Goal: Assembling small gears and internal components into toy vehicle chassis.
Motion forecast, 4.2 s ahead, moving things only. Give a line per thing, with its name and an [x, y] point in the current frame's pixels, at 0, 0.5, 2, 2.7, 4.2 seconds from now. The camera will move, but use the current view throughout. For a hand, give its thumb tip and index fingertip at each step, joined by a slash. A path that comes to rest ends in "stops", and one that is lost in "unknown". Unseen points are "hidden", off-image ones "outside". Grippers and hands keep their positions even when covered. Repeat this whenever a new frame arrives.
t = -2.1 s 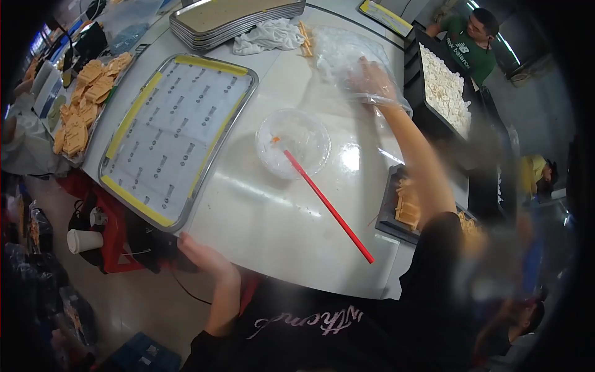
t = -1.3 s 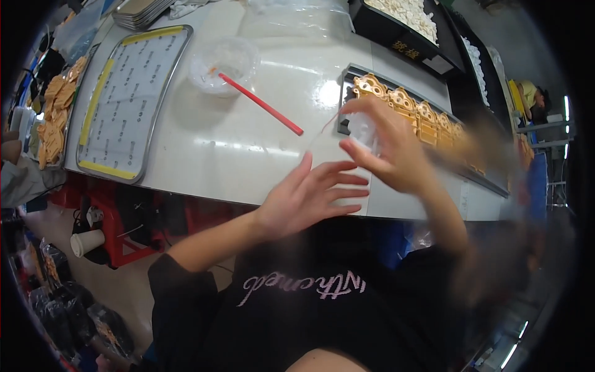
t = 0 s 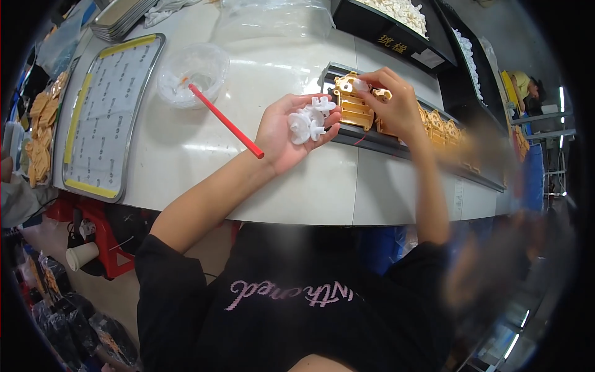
handful of translucent white gears: [310, 121] [311, 119] [322, 140] [320, 149] [325, 160]
left hand: [307, 98]/[329, 97] [305, 96]/[330, 96] [326, 112]/[354, 118] [324, 118]/[355, 125] [333, 130]/[360, 139]
right hand: [362, 92]/[362, 79] [369, 91]/[362, 78] [357, 133]/[354, 119] [423, 119]/[424, 116] [452, 125]/[454, 122]

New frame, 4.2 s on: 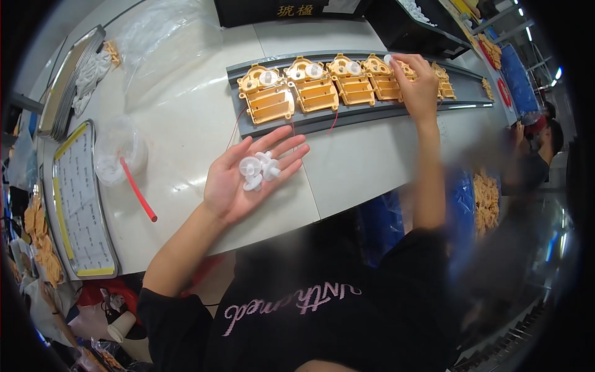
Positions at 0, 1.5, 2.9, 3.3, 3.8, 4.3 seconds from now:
handful of translucent white gears: [258, 169] hidden [270, 177] [267, 175] [266, 175] [260, 191]
small translucent gear: hidden hidden [440, 67] [429, 70] stops
right hand: [396, 62]/[397, 58] [419, 68]/[420, 66] [440, 68]/[443, 66] [428, 68]/[430, 68] [433, 70]/[436, 68] [304, 179]/[288, 169]

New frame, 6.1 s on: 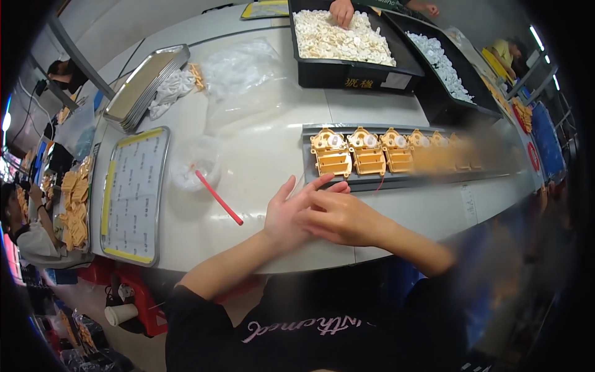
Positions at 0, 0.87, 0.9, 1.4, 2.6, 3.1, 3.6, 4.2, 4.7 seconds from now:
handful of white gears with axles: hidden hidden hidden [447, 77] [313, 208] [305, 201] [306, 203] [306, 203] [305, 196]
white gear with axle: hidden hidden hidden hidden hidden [316, 194] [320, 128] [323, 133] [324, 132]
left hand: [297, 176]/[333, 175] [287, 187]/[323, 193] [288, 188]/[324, 195] [290, 185]/[327, 192] [300, 176]/[329, 179] [299, 175]/[324, 173] [298, 177]/[327, 175] [297, 181]/[327, 181] [300, 171]/[333, 170]
right hand: [312, 226]/[307, 218] [434, 88]/[444, 87] [431, 85]/[439, 84] [435, 79]/[434, 80] [314, 225]/[293, 209] [332, 201]/[325, 191] [332, 131]/[331, 129] [336, 142]/[334, 137] [339, 187]/[326, 170]

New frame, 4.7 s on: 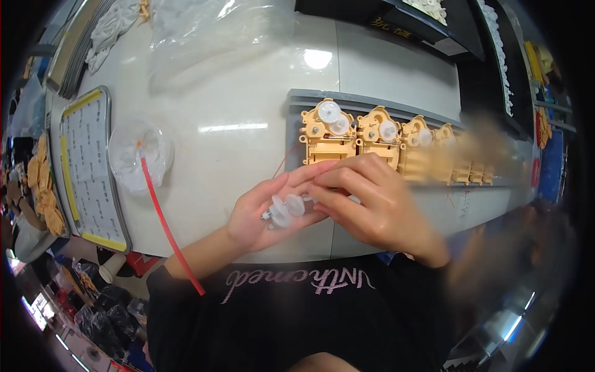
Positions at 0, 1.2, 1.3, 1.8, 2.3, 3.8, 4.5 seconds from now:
handful of white gears with axles: [284, 209] hidden hidden [312, 214] [321, 217] [330, 220] [338, 214]
white gear with axle: hidden hidden hidden hidden [432, 127] [420, 125] [420, 125]
white gear with axle: hidden hidden hidden hidden hidden [392, 186] [449, 130]
right hand: [330, 206]/[318, 192] [388, 127]/[386, 117] [388, 127]/[385, 118] [370, 212]/[361, 200] [433, 141]/[438, 136] [403, 191]/[409, 181] [449, 142]/[452, 135]

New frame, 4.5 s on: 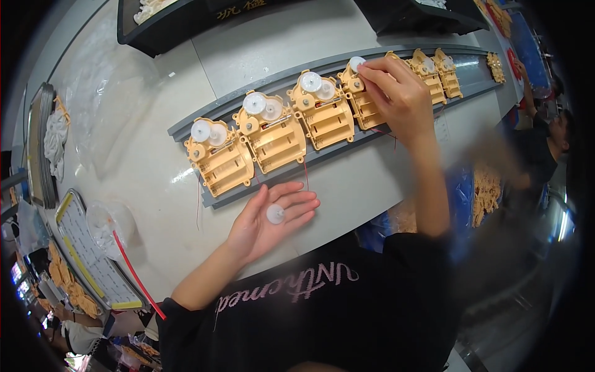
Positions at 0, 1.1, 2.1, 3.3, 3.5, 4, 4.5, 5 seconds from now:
white gear with axle: hidden [283, 215] [411, 52] [396, 58] stops
white gear with axle: hidden hidden hidden hidden hidden hidden [443, 45] [301, 218]
left hand: [260, 184]/[300, 185] [253, 181]/[306, 180] [259, 199]/[307, 188] [252, 191]/[297, 185] [256, 190]/[301, 185] [251, 189]/[295, 184] [251, 189]/[296, 184] [299, 227]/[298, 201]
right hand: [369, 77]/[366, 68] [316, 212]/[305, 196] [417, 70]/[418, 61] [435, 51]/[432, 42] outside outside [459, 53]/[463, 44] [320, 214]/[312, 209]

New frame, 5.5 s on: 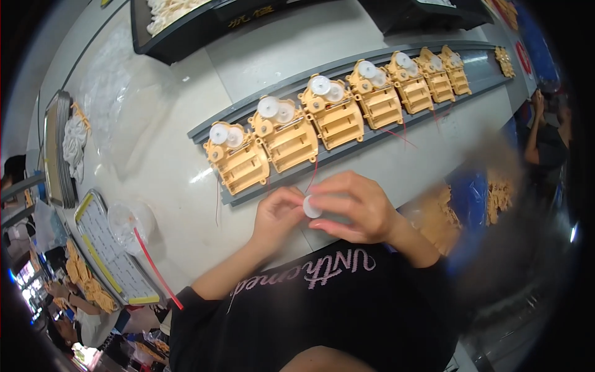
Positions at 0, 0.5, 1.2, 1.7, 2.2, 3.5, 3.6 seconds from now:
white gear with axle: [312, 206] [455, 79] [428, 54] stops
left hand: [305, 212]/[305, 205] [280, 197]/[300, 192] [282, 194]/[303, 189] [282, 192]/[308, 186] stops
right hand: [321, 214]/[317, 205] [453, 96]/[456, 88] [438, 65]/[435, 57] [448, 66]/[439, 55] outside outside outside

